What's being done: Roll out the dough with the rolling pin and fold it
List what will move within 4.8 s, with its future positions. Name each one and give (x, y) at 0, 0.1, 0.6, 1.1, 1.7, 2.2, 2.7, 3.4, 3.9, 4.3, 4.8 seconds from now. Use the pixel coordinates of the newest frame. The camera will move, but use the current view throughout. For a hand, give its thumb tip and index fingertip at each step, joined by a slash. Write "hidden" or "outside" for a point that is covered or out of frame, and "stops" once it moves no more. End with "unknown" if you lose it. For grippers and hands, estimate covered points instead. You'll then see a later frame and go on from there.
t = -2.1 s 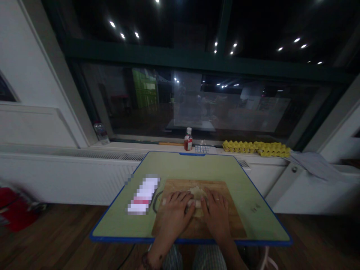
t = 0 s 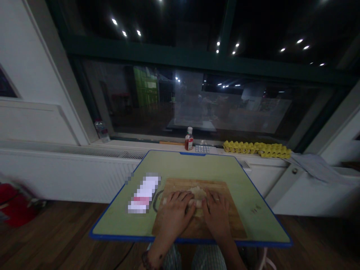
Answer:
left hand: (192, 203)/(194, 197) (192, 203)/(194, 197) (192, 203)/(194, 197) (192, 203)/(194, 197) (193, 203)/(195, 197) (192, 203)/(194, 197) (193, 201)/(194, 195) (193, 197)/(192, 185) (195, 203)/(194, 189) (196, 208)/(194, 192) (195, 201)/(194, 188)

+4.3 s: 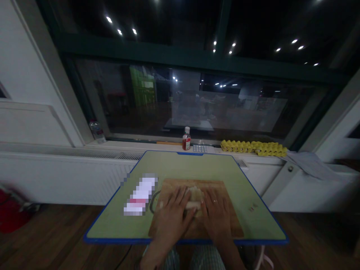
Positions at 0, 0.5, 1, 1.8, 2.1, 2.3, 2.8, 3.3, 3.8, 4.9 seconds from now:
wooden rolling pin: (193, 205) (193, 201) (194, 210) (194, 211) (194, 203) (193, 201) (193, 211) (193, 219) (194, 223) (192, 218)
left hand: (193, 209)/(191, 192) (192, 201)/(191, 188) (192, 217)/(193, 201) (192, 219)/(194, 200) (191, 202)/(191, 189) (184, 195)/(184, 185) (182, 217)/(183, 199) (178, 238)/(183, 214) (179, 244)/(183, 218) (182, 232)/(185, 208)
right hand: (204, 202)/(204, 189) (204, 196)/(201, 188) (205, 212)/(205, 197) (203, 215)/(205, 198) (205, 198)/(203, 190) (205, 194)/(203, 188) (205, 214)/(207, 198) (207, 230)/(209, 210) (210, 235)/(210, 215) (205, 215)/(202, 204)

